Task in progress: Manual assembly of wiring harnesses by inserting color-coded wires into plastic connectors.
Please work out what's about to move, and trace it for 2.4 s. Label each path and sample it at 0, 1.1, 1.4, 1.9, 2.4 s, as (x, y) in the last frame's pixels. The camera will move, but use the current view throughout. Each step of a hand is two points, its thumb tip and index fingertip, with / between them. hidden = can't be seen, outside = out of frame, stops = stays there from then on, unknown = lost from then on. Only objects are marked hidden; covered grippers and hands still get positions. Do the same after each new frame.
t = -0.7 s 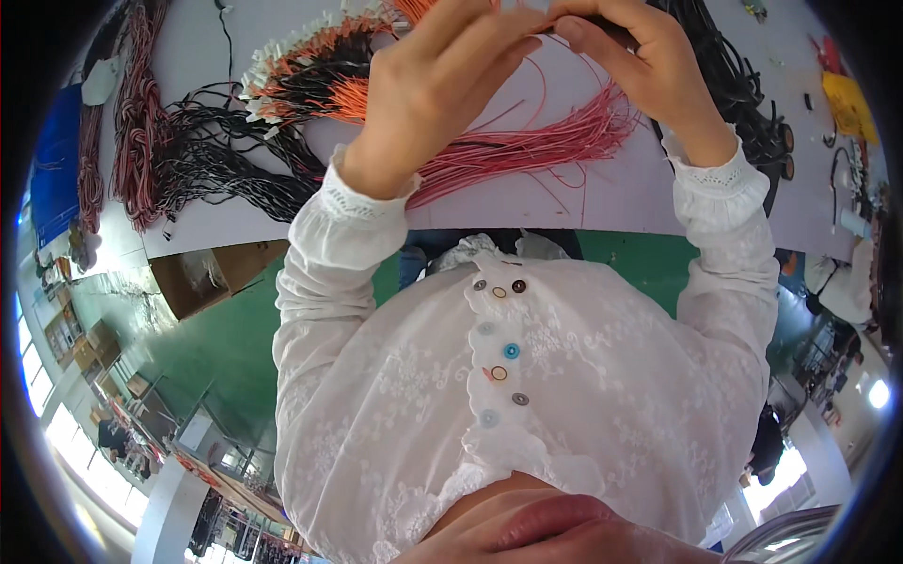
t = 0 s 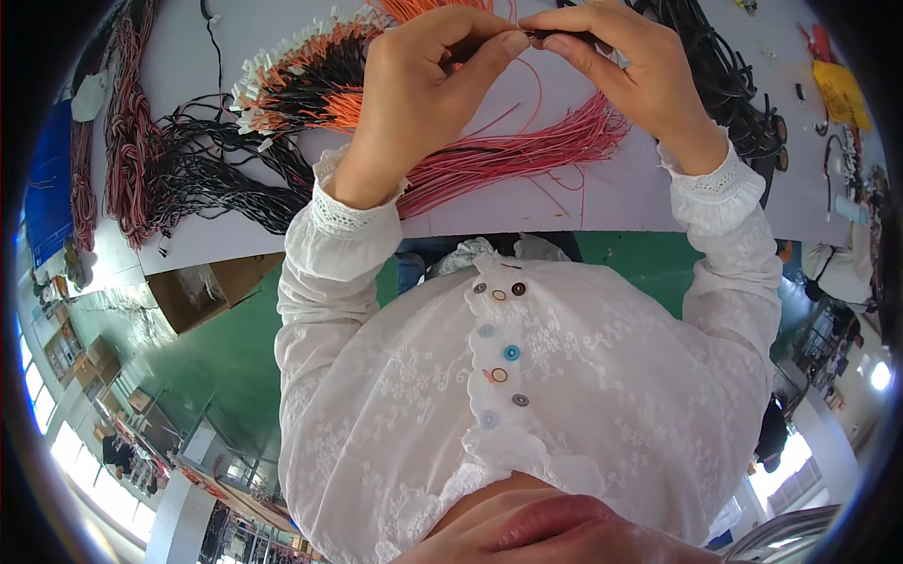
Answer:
black sleeve tube: (578, 39) (676, 180) (677, 187) (679, 189) (675, 178)
orange and black wire set: (473, 48) (474, 55) (456, 39) hidden hidden
left hand: (515, 45)/(507, 35) (527, 30)/(520, 26) (499, 31)/(501, 29) (496, 40)/(500, 21) (485, 32)/(485, 16)
right hand: (547, 50)/(535, 22) (563, 42)/(557, 23) (562, 42)/(554, 25) (566, 38)/(559, 25) (554, 37)/(545, 28)

